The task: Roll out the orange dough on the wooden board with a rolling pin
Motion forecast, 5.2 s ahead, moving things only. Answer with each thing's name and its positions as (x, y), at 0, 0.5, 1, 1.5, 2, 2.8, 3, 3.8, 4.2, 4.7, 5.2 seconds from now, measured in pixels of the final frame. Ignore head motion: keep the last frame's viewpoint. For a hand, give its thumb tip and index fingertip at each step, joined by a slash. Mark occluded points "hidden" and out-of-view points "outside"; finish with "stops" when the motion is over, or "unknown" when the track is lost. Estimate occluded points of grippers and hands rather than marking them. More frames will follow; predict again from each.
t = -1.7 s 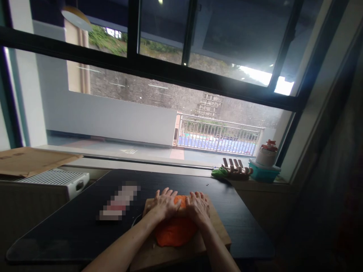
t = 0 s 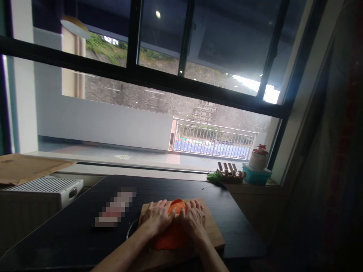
wooden rolling pin: (176, 217) (176, 211) (175, 211) (175, 211) (175, 213) (174, 213) (176, 208) (173, 214) (174, 205) (171, 214) (174, 223)
left hand: (174, 209)/(172, 203) (171, 201)/(173, 202) (170, 202)/(173, 205) (171, 197)/(174, 197) (168, 201)/(172, 200) (170, 207)/(170, 203) (171, 198)/(171, 193) (166, 210)/(166, 203) (170, 195)/(167, 193) (167, 209)/(166, 203) (171, 199)/(170, 193)
right hand: (185, 208)/(185, 205) (182, 197)/(183, 201) (183, 203)/(180, 211) (185, 198)/(182, 193) (188, 201)/(185, 197) (185, 203)/(183, 205) (185, 196)/(184, 198) (183, 212)/(185, 205) (181, 195)/(183, 195) (181, 213)/(184, 205) (184, 196)/(185, 193)

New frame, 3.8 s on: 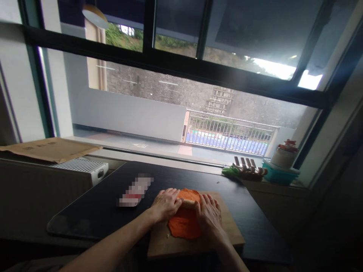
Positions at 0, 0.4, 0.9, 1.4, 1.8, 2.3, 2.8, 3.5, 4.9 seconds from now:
wooden rolling pin: (188, 203) (189, 195) (186, 203) (189, 212) (190, 218) (190, 208) (195, 215) (198, 218) (187, 214)
left hand: (181, 199)/(181, 192) (185, 185)/(182, 182) (183, 198)/(181, 192) (187, 189)/(185, 183) (189, 203)/(185, 193) (186, 190)/(183, 184) (192, 203)/(190, 193) (196, 212)/(195, 200) (196, 193)/(189, 185)
right hand: (199, 203)/(200, 196) (196, 186)/(197, 186) (196, 204)/(198, 196) (199, 187)/(200, 184) (199, 198)/(201, 192) (194, 182)/(195, 177) (197, 195)/(200, 187) (201, 200)/(204, 189) (196, 224)/(194, 220)

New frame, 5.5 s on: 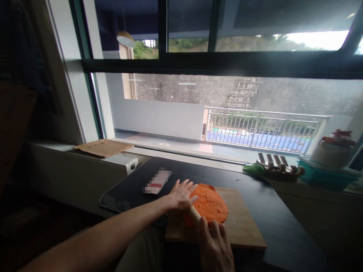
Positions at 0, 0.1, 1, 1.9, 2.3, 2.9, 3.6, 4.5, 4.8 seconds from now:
wooden rolling pin: (195, 214) (197, 213) (199, 213) (205, 208) (201, 211) (208, 207) (208, 207) (210, 205) (202, 213)
left hand: (199, 196)/(197, 185) (203, 193)/(200, 183) (204, 192)/(200, 182) (212, 184)/(206, 176) (206, 189)/(202, 180) (216, 180)/(210, 172) (213, 177)/(207, 171) (217, 177)/(211, 170) (201, 189)/(199, 180)
right hand: (204, 231)/(201, 218) (206, 227)/(204, 217) (208, 226)/(206, 220) (216, 218)/(214, 215) (212, 225)/(208, 214) (221, 220)/(218, 212) (221, 223)/(220, 211) (226, 225)/(222, 213) (214, 245)/(205, 232)

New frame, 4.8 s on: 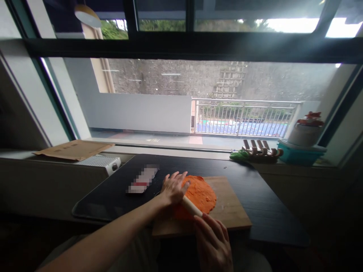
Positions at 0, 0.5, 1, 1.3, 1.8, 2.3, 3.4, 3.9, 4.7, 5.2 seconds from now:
wooden rolling pin: (190, 206) (199, 197) (191, 204) (202, 194) (192, 202) (200, 195) (193, 200) (206, 191) (192, 197) (176, 208)
left hand: (189, 182)/(187, 173) (204, 168)/(200, 162) (191, 186)/(192, 176) (205, 167)/(201, 164) (191, 187)/(192, 174) (201, 173)/(200, 166) (185, 185)/(188, 177) (208, 171)/(206, 163) (200, 174)/(195, 170) (178, 192)/(179, 183)
right hand: (202, 235)/(193, 225) (214, 213)/(209, 202) (206, 218)/(200, 208) (218, 205)/(215, 197) (208, 217)/(200, 207) (218, 208)/(212, 199) (211, 222)/(203, 213) (224, 204)/(220, 196) (201, 210)/(198, 197) (186, 227)/(179, 212)

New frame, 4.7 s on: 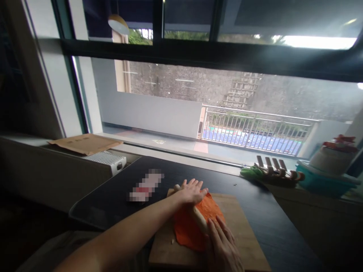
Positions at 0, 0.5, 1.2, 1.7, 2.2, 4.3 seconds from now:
wooden rolling pin: (197, 217) (179, 229) (182, 228) (187, 219) (189, 225) (173, 217)
left hand: (209, 191)/(203, 184) (183, 209)/(184, 197) (190, 207)/(192, 195) (195, 198)/(192, 188) (185, 201)/(185, 190) unknown
right hand: (207, 237)/(206, 220) (189, 259)/(183, 237) (179, 247)/(187, 222) (198, 214)/(203, 200) (197, 214)/(201, 200) (186, 186)/(192, 178)

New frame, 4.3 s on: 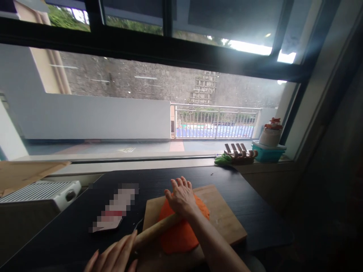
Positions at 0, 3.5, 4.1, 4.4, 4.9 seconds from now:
wooden rolling pin: (157, 229) (179, 239) (159, 241) (160, 239) (160, 247)
right hand: (166, 191)/(171, 181) (193, 204)/(191, 197) (179, 201)/(177, 193) (178, 198)/(177, 189) (183, 204)/(180, 195)

